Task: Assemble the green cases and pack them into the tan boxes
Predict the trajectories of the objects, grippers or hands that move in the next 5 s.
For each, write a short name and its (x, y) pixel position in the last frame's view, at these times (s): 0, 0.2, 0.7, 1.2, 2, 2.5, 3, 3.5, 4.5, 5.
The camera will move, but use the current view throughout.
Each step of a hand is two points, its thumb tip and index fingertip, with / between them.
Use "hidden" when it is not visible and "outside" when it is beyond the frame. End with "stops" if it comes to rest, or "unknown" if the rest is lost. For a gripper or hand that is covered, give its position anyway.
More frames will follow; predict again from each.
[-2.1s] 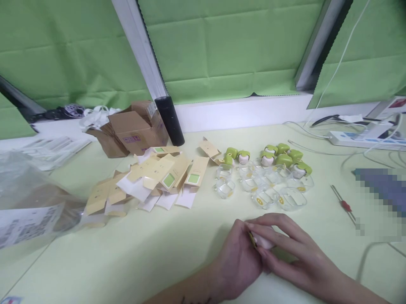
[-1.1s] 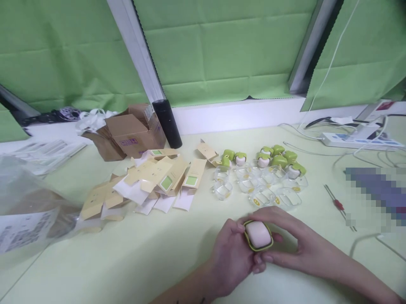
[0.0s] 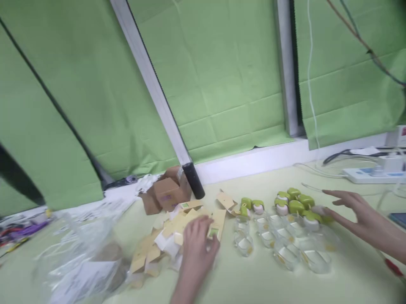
wide tan box: (185, 221) (177, 222) (260, 235) (271, 249) (276, 251) (359, 204) (349, 212) (343, 209) stops
wide tan box: (216, 225) (216, 225) (216, 225) (216, 225) (216, 225) (218, 220) (222, 226) (244, 236) (256, 246) (257, 246)
left hand: (213, 235)/(213, 223) (195, 227)/(190, 213) (258, 235)/(253, 219) (269, 256)/(272, 242) (290, 288)/(260, 234) (221, 227)/(215, 219) (224, 240)/(216, 218) (231, 232)/(237, 217) (254, 243)/(256, 233) (257, 244)/(257, 235)
right hand: (327, 208)/(322, 194) (321, 217)/(310, 210) (292, 301)/(273, 266) (294, 295)/(287, 287) (296, 275)/(286, 241) (356, 206)/(358, 190) (337, 203)/(372, 179) (281, 279)/(257, 271) (285, 279)/(277, 279) (291, 279)/(276, 280)

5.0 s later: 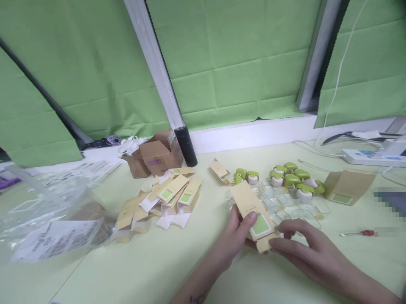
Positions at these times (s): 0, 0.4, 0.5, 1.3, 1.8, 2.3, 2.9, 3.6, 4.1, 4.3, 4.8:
wide tan box: (252, 214) (255, 216) (255, 217) (316, 208) (356, 203) stops
small tan box: (220, 171) (220, 171) (220, 171) (219, 167) (214, 158) (246, 200) (258, 210) (260, 211) (226, 170) stops
small tan box: (190, 193) (190, 193) (190, 193) (190, 193) (190, 193) (190, 193) (190, 193) (190, 193) (190, 193) (192, 186) (212, 202)
left hand: (254, 212)/(252, 204) (261, 219)/(255, 205) (265, 226)/(257, 206) (226, 163)/(221, 159) (212, 164)/(201, 157) (252, 207)/(231, 190) (258, 215)/(253, 202) (261, 221)/(249, 199) (221, 173)/(213, 165) (200, 192)/(194, 182) (221, 197)/(204, 185)
right hand: (284, 243)/(269, 245) (283, 242)/(273, 241) (280, 243)/(273, 232) unknown

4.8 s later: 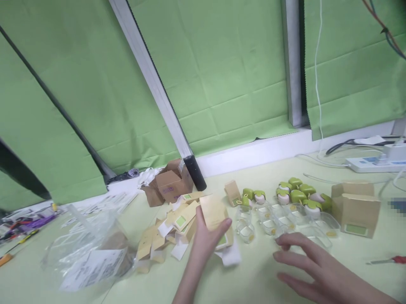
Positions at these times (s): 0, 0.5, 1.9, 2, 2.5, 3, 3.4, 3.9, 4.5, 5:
small tan box: (216, 222) (251, 232) (224, 208) stops
small tan box: (187, 216) (187, 216) (187, 216) (187, 216) (191, 214) (269, 243) (266, 236) (256, 234) (250, 240) (248, 240)
left hand: (228, 218)/(213, 207) (255, 230)/(251, 220) (229, 215)/(214, 200) (211, 211)/(204, 201) (187, 208)/(183, 199) (248, 225)/(247, 219) (267, 238)/(251, 216) (256, 237)/(248, 222) (259, 239)/(256, 228) (254, 240)/(252, 229)
right hand: (288, 270)/(274, 261) (277, 275)/(274, 273) (287, 254)/(286, 243) (290, 252)/(287, 241) (291, 266)/(281, 255) (279, 264)/(263, 233) (278, 245)/(258, 228) (278, 268)/(264, 234) (285, 272)/(266, 231) outside/(259, 289)

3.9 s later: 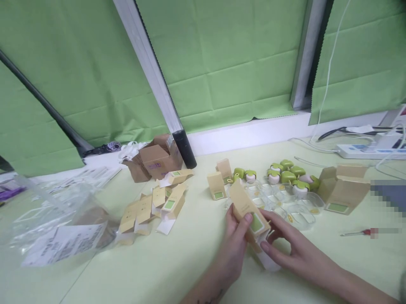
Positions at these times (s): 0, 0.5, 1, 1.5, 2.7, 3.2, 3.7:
small tan box: (249, 213) (242, 218) (239, 217) (242, 217) (188, 168) (214, 173) (214, 173)
small tan box: (174, 200) (174, 200) (174, 200) (174, 200) hidden (175, 199) (188, 202)
left hand: (247, 215)/(238, 200) (250, 217)/(245, 206) (243, 217)/(241, 207) (246, 217)/(242, 207) (196, 174)/(185, 166) (193, 185)/(189, 177) (193, 187)/(180, 182)
right hand: (265, 242)/(254, 211) (271, 245)/(257, 209) (269, 274)/(245, 261) (269, 254)/(257, 253) unknown

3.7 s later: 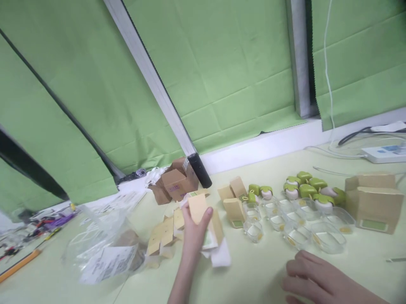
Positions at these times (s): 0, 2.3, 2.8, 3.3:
small tan box: (206, 221) (217, 206) stops
small tan box: hidden (198, 194) (185, 189) (260, 230)
left hand: (209, 206)/(197, 202) (198, 191)/(196, 188) (193, 190)/(185, 184) (267, 234)/(258, 216)

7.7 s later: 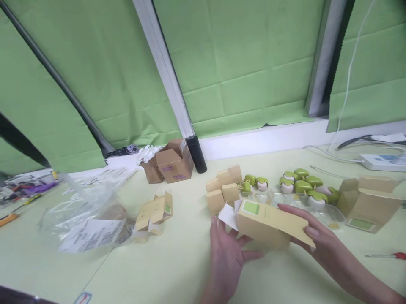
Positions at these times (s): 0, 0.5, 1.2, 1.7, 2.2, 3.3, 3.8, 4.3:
small tan box: (270, 224) (286, 250) (287, 258) (279, 251) (198, 223) (206, 209) stops
small tan box: (145, 215) (145, 215) (145, 215) (145, 215) (145, 215) (166, 206) (255, 215) (263, 229)
left hand: (220, 218)/(231, 207) (238, 225)/(233, 214) (246, 231)/(252, 222) (266, 250)/(248, 221) (202, 233)/(191, 221) (167, 214)/(159, 200) (255, 230)/(237, 208) (259, 238)/(252, 228)
right hand: (302, 223)/(280, 209) (292, 220)/(281, 235) (287, 227)/(280, 241) (300, 229)/(283, 226) (292, 231)/(278, 214) (288, 241)/(274, 231) (287, 280)/(273, 270) (278, 285)/(264, 267)

